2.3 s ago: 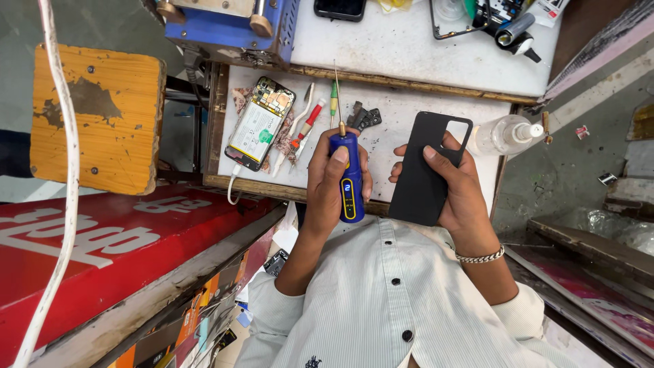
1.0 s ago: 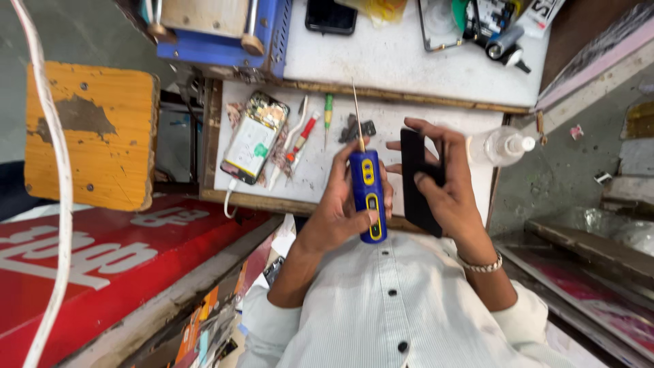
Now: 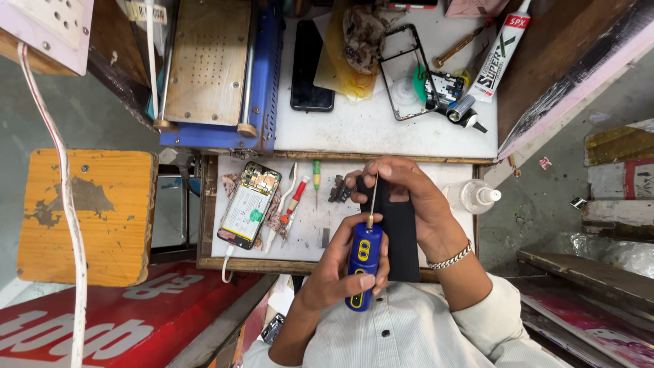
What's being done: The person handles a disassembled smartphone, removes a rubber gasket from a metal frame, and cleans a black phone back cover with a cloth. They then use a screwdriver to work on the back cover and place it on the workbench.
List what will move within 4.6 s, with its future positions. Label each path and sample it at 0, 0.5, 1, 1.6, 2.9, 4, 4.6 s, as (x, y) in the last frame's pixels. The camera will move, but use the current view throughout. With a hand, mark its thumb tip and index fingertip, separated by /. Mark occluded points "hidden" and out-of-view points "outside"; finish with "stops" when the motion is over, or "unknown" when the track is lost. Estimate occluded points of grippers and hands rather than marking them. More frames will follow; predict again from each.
blue electric screwdriver tool: (364, 261) (357, 261) (367, 268) (340, 259) (328, 231) (367, 262) (368, 261)
black phone back cover: (394, 227) (387, 233) (408, 215) (405, 235) (404, 203) (456, 142) (463, 143)
left hand: (374, 280)/(379, 217) (371, 283)/(373, 220) (383, 295)/(384, 231) (364, 255)/(356, 226) (346, 206)/(321, 199) (382, 268)/(374, 236) (383, 266)/(373, 236)
right hand: (385, 168)/(375, 175) (384, 170)/(379, 175) (425, 160)/(421, 166) (426, 165)/(416, 193) (370, 229)/(369, 192) (419, 187)/(399, 173) (422, 184)/(403, 172)

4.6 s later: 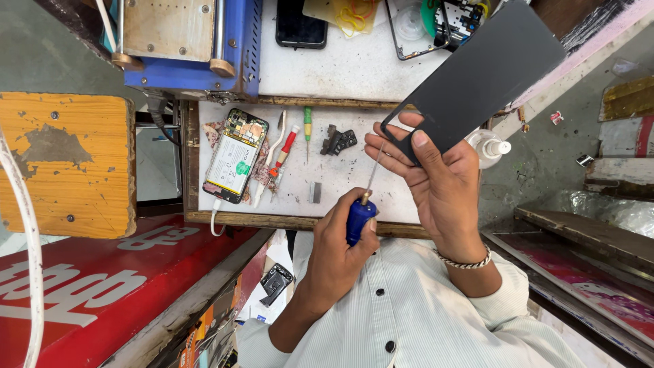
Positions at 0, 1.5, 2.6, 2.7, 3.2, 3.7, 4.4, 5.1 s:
blue electric screwdriver tool: (360, 218) (359, 213) (347, 212) (337, 208) (339, 210) (336, 213) (335, 209) (317, 205)
black phone back cover: (474, 84) (459, 89) (452, 85) (460, 80) (465, 81) (442, 88) (438, 88) (443, 88)
left hand: (375, 223)/(366, 192) (375, 216)/(360, 185) (358, 214)/(345, 181) (348, 210)/(335, 178) (350, 218)/(342, 183) (342, 222)/(338, 184) (341, 219)/(337, 180) (332, 210)/(325, 172)
right hand: (422, 134)/(402, 119) (401, 145)/(400, 133) (403, 150)/(402, 135) (407, 150)/(404, 132) (413, 148)/(403, 125) (410, 161)/(398, 137) (415, 160)/(401, 153) (409, 159)/(404, 148)

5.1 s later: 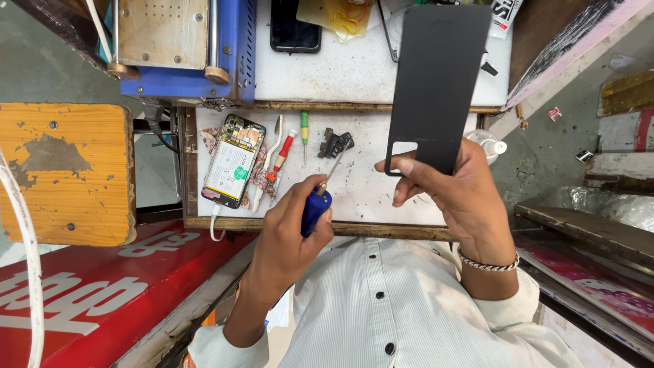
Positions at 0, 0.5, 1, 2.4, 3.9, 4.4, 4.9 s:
blue electric screwdriver tool: (315, 210) (336, 224) (325, 233) (316, 225) (302, 210) (307, 205) (319, 182)
black phone back cover: (437, 90) (412, 98) (389, 158) (389, 162) (389, 163) (409, 127) (359, 134)
left hand: (330, 214)/(321, 176) (354, 235)/(350, 196) (338, 247)/(346, 205) (315, 243)/(325, 207) (297, 219)/(328, 192) (315, 201)/(314, 170) (344, 153)/(324, 138)
right hand: (406, 161)/(400, 151) (408, 155)/(455, 89) (405, 187)/(399, 179) (399, 195)/(395, 182) (404, 182)/(397, 171) (421, 152)/(421, 143) (456, 149)/(453, 149)

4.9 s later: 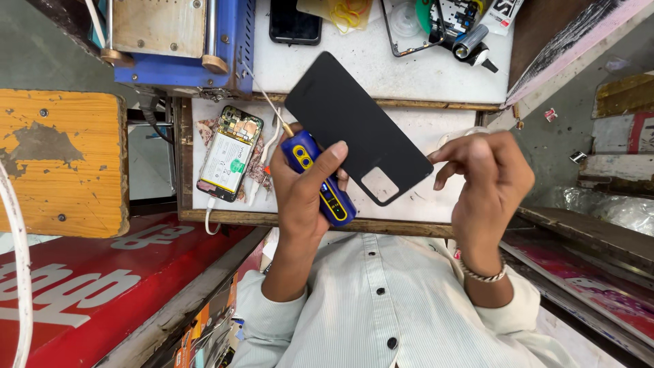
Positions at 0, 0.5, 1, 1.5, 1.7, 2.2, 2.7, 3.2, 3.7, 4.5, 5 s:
blue electric screwdriver tool: (317, 176) (313, 174) (349, 222) (344, 221) (346, 219) (343, 215) (344, 215) (345, 212) (343, 210) (337, 209) (343, 227)
black phone back cover: (358, 128) (361, 114) (395, 88) (397, 87) (398, 88) (394, 89) (398, 90) (400, 88) (400, 89) (390, 97) (392, 153)
left hand: (343, 146)/(322, 132) (324, 148)/(304, 128) (364, 230)/(356, 183) (361, 230)/(356, 186) (361, 230)/(350, 182) (356, 225)/(344, 179) (356, 227)/(345, 181) (356, 223)/(343, 178) (355, 217)/(341, 175) (345, 218)/(334, 175) (351, 233)/(342, 202)
right hand: (455, 145)/(453, 145) (401, 163)/(384, 153) (423, 148)/(406, 140) (422, 148)/(404, 135) (422, 146)/(403, 136) (420, 150)/(402, 142) (409, 161)/(403, 141) (409, 160)/(403, 138) (412, 157)/(402, 135) (408, 160)/(396, 143) (401, 195)/(405, 169)

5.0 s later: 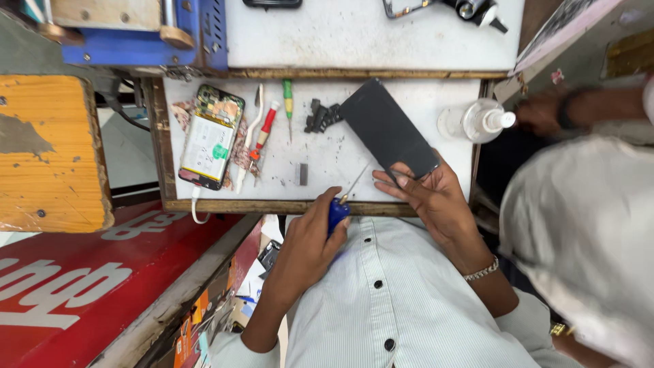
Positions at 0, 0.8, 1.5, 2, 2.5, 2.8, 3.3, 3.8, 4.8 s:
blue electric screwdriver tool: (337, 214) (360, 229) (359, 234) (364, 232) (364, 235) (341, 235) (316, 156) (341, 144) (351, 135)
black phone back cover: (388, 131) (413, 141) (386, 154) (385, 152) (387, 154) (391, 152) (322, 33) (346, 18) (356, 14)
left hand: (346, 220)/(335, 186) (372, 233)/(357, 213) (370, 237)/(355, 223) (373, 234)/(356, 221) (375, 236)/(359, 225) (351, 234)/(340, 218) (328, 153)/(313, 144) (352, 144)/(336, 131) (363, 133)/(348, 124)
right hand: (399, 176)/(402, 147) (431, 173)/(449, 147) (407, 176)/(423, 155) (396, 190)/(393, 165) (398, 190)/(405, 153) (398, 189)/(408, 143) (353, 89)/(347, 44) (378, 83)/(369, 39) (400, 72)/(373, 31)

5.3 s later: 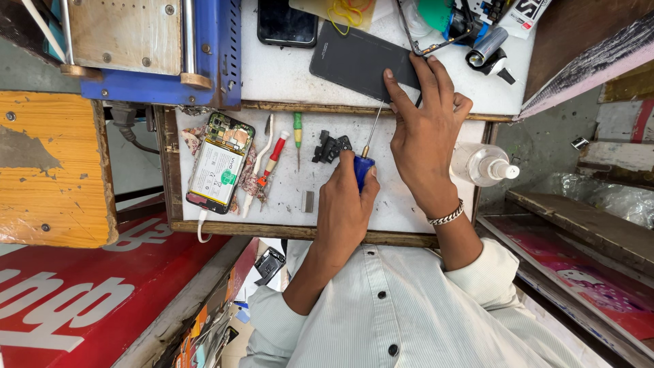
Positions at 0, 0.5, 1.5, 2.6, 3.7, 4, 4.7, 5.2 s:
blue electric screwdriver tool: (362, 171) (360, 171) (355, 171) (341, 165) (335, 165) (328, 163) (325, 164) (321, 162)
left hand: (374, 170)/(359, 165) (372, 168)/(357, 165) (368, 166)/(353, 168) (353, 159)/(340, 157) (347, 158)/(333, 158) (340, 156)/(327, 158) (337, 157)/(323, 158) (334, 155)/(320, 154)
right hand: (402, 107)/(385, 74) (388, 109)/(386, 75) (409, 106)/(391, 76) (416, 106)/(394, 77) (420, 110)/(396, 78) (420, 108)/(396, 78) (418, 107)/(396, 78) (415, 104)/(397, 78)

